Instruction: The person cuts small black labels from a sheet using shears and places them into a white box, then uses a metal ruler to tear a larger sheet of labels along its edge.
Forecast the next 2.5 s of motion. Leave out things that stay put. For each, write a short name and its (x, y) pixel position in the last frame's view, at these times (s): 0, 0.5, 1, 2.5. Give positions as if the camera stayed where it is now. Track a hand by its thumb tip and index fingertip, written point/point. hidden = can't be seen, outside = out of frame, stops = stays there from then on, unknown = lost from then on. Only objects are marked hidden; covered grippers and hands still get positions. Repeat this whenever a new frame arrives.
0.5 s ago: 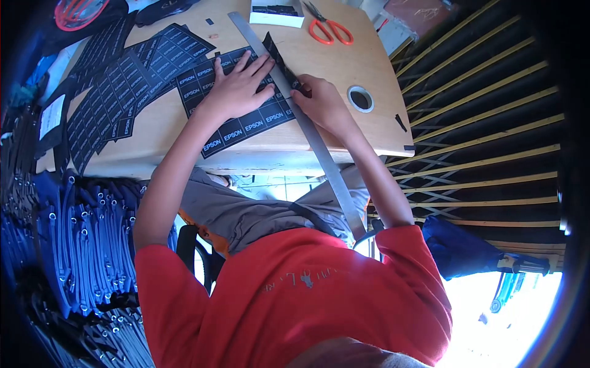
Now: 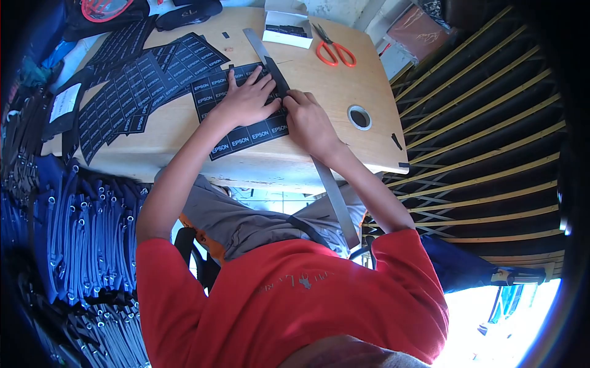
long metal ruler: (305, 136) (305, 136) (305, 136) (309, 149)
left hand: (276, 101)/(268, 81) (275, 100)/(267, 72) (272, 99)/(278, 83) (286, 109)/(273, 82)
right hand: (294, 115)/(287, 107) (291, 118)/(286, 109) (295, 119)/(295, 106) (322, 183)/(327, 162)

